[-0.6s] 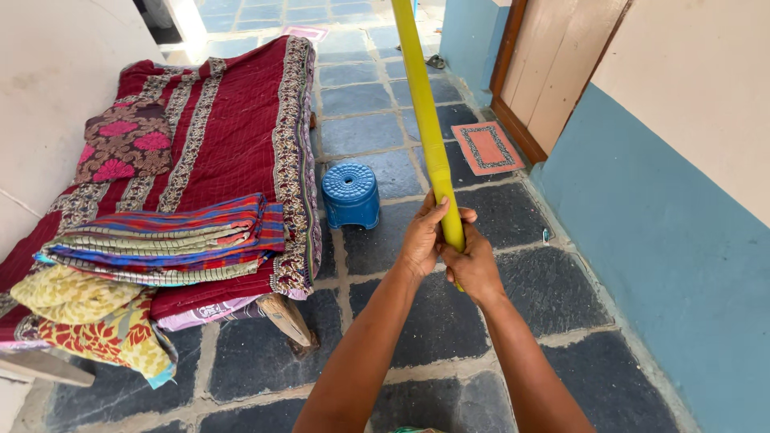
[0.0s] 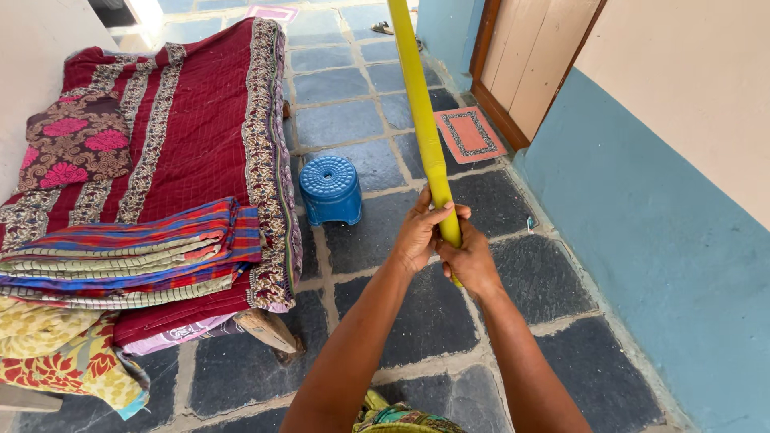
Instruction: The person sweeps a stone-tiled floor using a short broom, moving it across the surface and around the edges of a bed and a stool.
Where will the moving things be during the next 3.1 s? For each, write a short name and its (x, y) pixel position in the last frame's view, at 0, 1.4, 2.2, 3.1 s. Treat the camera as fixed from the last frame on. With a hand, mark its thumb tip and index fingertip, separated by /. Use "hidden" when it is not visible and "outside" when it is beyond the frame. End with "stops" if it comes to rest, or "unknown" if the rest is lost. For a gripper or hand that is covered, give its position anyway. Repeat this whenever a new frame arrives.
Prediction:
grass broom with yellow-green handle: (420, 106) (388, 115) (372, 171) (350, 259)
left hand: (451, 204)/(445, 177) (404, 209)/(409, 196) (378, 234)/(387, 228) (364, 313)/(374, 312)
right hand: (438, 243)/(441, 234) (391, 234)/(395, 234) (365, 256)/(371, 257) (355, 345)/(359, 335)

